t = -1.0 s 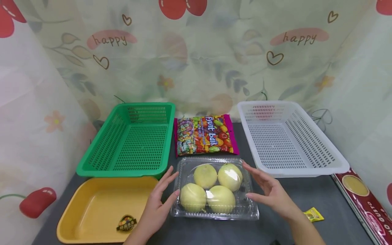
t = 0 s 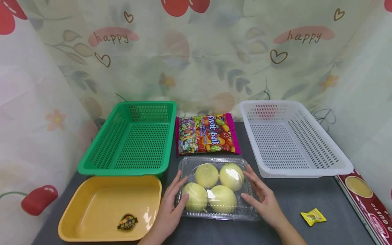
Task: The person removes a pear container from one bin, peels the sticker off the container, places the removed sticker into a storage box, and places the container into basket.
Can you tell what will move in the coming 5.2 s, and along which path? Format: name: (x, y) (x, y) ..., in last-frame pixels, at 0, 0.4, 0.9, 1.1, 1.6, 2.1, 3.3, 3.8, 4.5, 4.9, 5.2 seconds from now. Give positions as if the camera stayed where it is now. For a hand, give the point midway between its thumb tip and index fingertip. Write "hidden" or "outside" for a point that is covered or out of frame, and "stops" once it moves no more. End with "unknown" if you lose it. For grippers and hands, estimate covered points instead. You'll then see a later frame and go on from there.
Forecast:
clear plastic container of pears: (216, 189) (216, 189) (216, 188) (216, 189) (215, 188) (216, 187) (208, 178) (201, 165) (188, 143) (170, 135) (157, 131)
left hand: (189, 182) (189, 183) (189, 183) (189, 183) (188, 183) (189, 182) (179, 174) (172, 162) (157, 139) (141, 132) (129, 125)
right hand: (241, 181) (240, 183) (240, 182) (240, 183) (240, 183) (242, 182) (237, 171) (229, 158) (216, 138) (197, 129) (182, 125)

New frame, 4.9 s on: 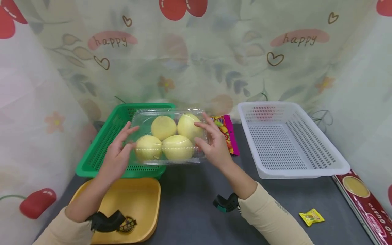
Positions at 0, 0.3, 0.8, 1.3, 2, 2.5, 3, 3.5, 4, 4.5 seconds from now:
clear plastic container of pears: (169, 137) (155, 133) (138, 131) (131, 132) (130, 140) (130, 141) (130, 139) (132, 141) (133, 143) (133, 144)
left hand: (140, 134) (128, 127) (114, 124) (107, 124) (110, 130) (110, 131) (110, 131) (112, 132) (114, 134) (114, 136)
right hand: (195, 130) (181, 127) (162, 124) (153, 127) (150, 131) (151, 131) (150, 131) (150, 131) (147, 133) unknown

